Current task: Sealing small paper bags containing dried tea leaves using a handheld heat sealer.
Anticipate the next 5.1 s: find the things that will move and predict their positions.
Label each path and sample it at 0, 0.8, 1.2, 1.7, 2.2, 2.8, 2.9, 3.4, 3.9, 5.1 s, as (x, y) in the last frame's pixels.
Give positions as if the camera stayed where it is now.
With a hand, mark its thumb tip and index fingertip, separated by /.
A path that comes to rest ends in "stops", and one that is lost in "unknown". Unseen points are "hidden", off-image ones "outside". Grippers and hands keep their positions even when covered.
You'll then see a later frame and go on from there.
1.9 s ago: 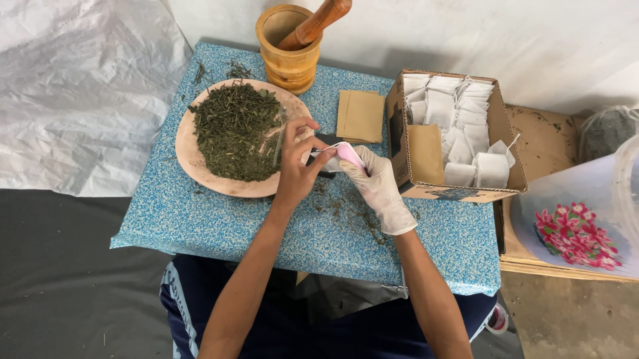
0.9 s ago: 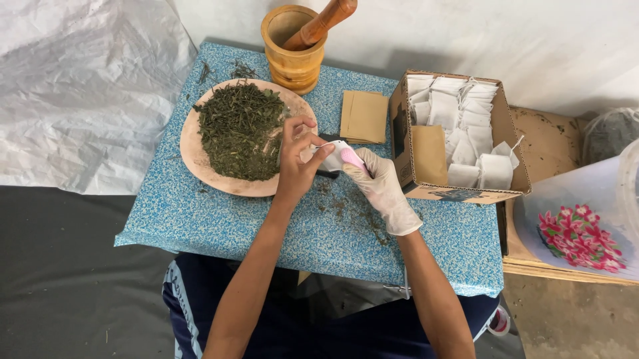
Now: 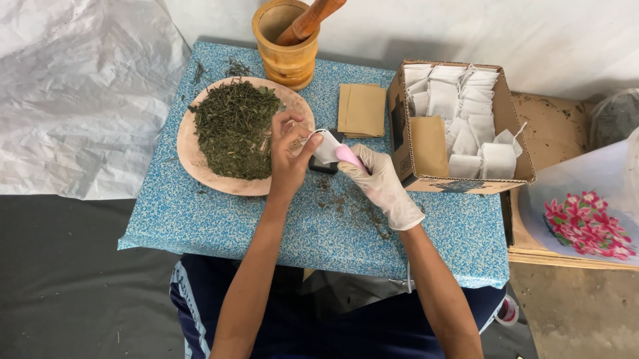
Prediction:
pink handheld heat sealer: (350, 159) (356, 160) (378, 151) (363, 152) (353, 155) (355, 157) (355, 158) (362, 154) (363, 168) (363, 168)
white tea bag with string: (324, 147) (322, 142) (302, 126) (308, 136) (317, 141) (329, 142) (330, 141) (336, 145) (323, 143) (323, 143)
left hand: (321, 133)/(313, 145) (313, 129)/(305, 141) (287, 124)/(287, 136) (300, 126)/(301, 129) (313, 133)/(305, 118) (318, 142)/(323, 129) (320, 141)/(324, 131) (338, 141)/(342, 133) (363, 132)/(366, 121) (347, 100)/(355, 93)
right hand: (336, 162)/(342, 169) (337, 163)/(343, 167) (359, 148)/(360, 155) (337, 152)/(359, 126) (337, 158)/(361, 129) (336, 164)/(362, 134) (335, 164)/(362, 137) (338, 155)/(364, 121) (359, 147)/(372, 118) (367, 141)/(398, 103)

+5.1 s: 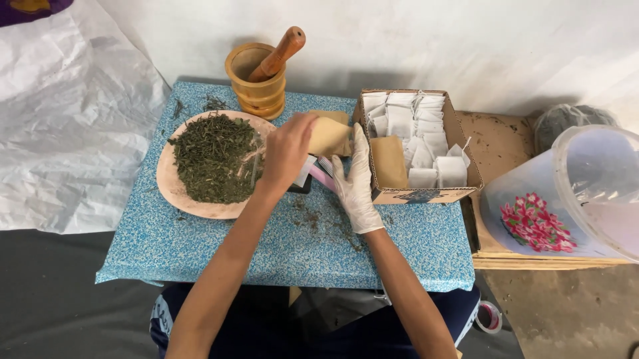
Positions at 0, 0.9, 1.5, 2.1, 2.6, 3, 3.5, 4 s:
brown paper pouch: (329, 135) (309, 160) (311, 154) (315, 167) (311, 155) (314, 153) (318, 143) (315, 146)
left hand: (313, 122)/(320, 115) (332, 190)/(311, 141) (333, 190)/(310, 144) (331, 187)/(312, 175) (317, 180)/(308, 182) (307, 170)/(307, 181) (303, 171)/(300, 181) (306, 173)/(301, 185)
right hand: (335, 157)/(359, 123) (320, 162)/(320, 170) (336, 159)/(337, 163) (313, 176)/(323, 169) (306, 182)/(315, 181) (307, 185)/(316, 181) (303, 175)/(313, 170) (312, 168)/(318, 160)

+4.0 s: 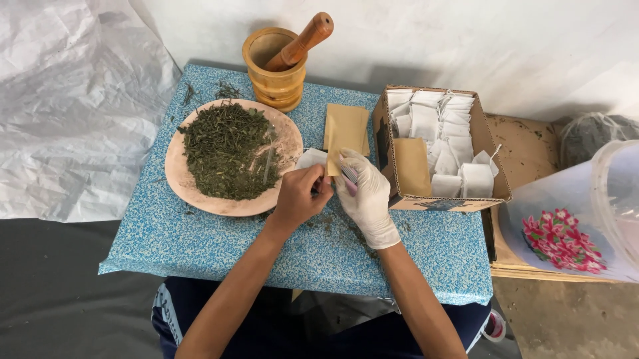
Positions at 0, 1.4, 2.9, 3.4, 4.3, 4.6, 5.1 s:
white tea bag with string: (313, 159) (313, 159) (313, 159) (317, 166) (324, 178) (340, 147) (343, 142)
brown paper pouch: (341, 148) (341, 180) (348, 188) (305, 160) (304, 157) stops
left hand: (329, 175)/(323, 187) (331, 172)/(338, 156) (356, 202)/(363, 165) (335, 172)/(312, 139) (335, 169)/(309, 134) (337, 172)/(311, 133) (334, 167)/(307, 131)
right hand: (335, 169)/(343, 162) (332, 182)/(335, 171) (331, 181)/(337, 150) (352, 160)/(348, 145) (325, 171)/(326, 159) (350, 156)/(349, 142) (365, 152)/(361, 135)

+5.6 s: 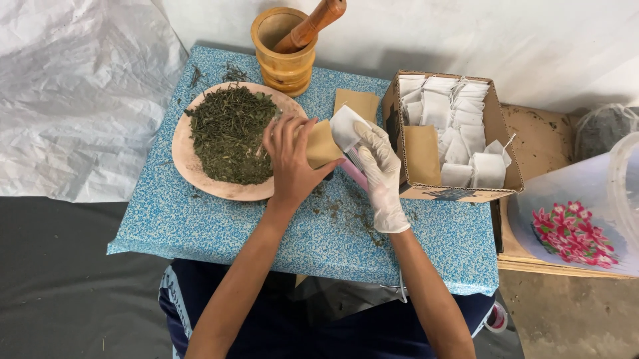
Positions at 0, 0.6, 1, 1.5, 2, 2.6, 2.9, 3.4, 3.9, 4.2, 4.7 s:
white tea bag with string: (348, 129) (346, 127) (348, 140) (356, 151) (361, 150) (358, 147) stops
brown paper pouch: (319, 145) (321, 145) (321, 145) (329, 150) (329, 149) (325, 146) (324, 146) (326, 146) (329, 149) stops
left hand: (343, 158)/(320, 119) (348, 154)/(317, 119) (348, 157)/(320, 119) (349, 161)/(334, 125) (346, 160)/(334, 125) (344, 155)/(327, 123) (343, 154)/(327, 122) (342, 155)/(328, 123) (345, 160)/(334, 125) (345, 158)/(331, 125) (346, 161)/(336, 132)
right hand: (360, 147)/(359, 125) (356, 154)/(357, 127) (353, 164)/(368, 138) (376, 151)/(377, 126) (366, 149)/(363, 147) (341, 160)/(366, 148) (352, 152)/(386, 119) (365, 152)/(363, 148) (355, 148)/(350, 155) (343, 155)/(348, 150) (347, 153)/(346, 150)

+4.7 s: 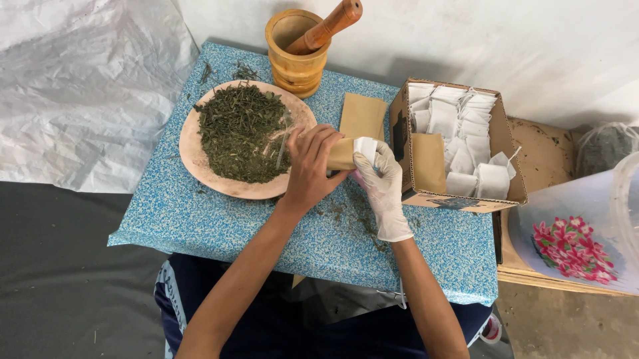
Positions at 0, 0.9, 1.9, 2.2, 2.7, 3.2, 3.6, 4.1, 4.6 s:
white tea bag with string: (365, 150) (368, 151) (367, 153) (365, 154) (370, 152) (370, 156) (363, 157) (358, 159) (347, 151)
left hand: (353, 163)/(346, 134) (354, 165)/(343, 137) (356, 168)/(347, 140) (357, 169)/(350, 143) (354, 167)/(345, 139) (355, 168)/(348, 140) (355, 168)/(350, 142) (352, 168)/(350, 141) (356, 162)/(334, 127)
right hand: (356, 156)/(355, 152) (362, 155)/(363, 149) (351, 160)/(352, 149) (349, 163)/(352, 151) (348, 164)/(356, 150) (352, 162)/(356, 156) (351, 167)/(349, 171) (348, 171)/(339, 166) (364, 170)/(361, 151)

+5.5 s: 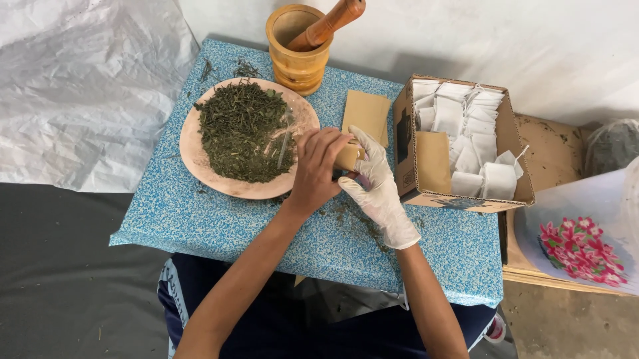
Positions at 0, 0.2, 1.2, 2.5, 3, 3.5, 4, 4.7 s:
brown paper pouch: (345, 157) (348, 158) (351, 169) (338, 161) (356, 160) (354, 165) (344, 172) (347, 175)
left hand: (364, 167)/(354, 133) (366, 167)/(358, 136) (356, 160)/(351, 154) (358, 154)/(331, 149) (361, 174)/(351, 144) (355, 169)/(353, 156) (349, 156)/(345, 160) (349, 157)/(342, 163)
right hand: (337, 179)/(344, 142) (334, 178)/(353, 130) (326, 194)/(349, 132) (325, 187)/(335, 158) (386, 152)/(384, 153) (377, 154)/(395, 126) (361, 158)/(360, 154) (362, 156)/(364, 155)

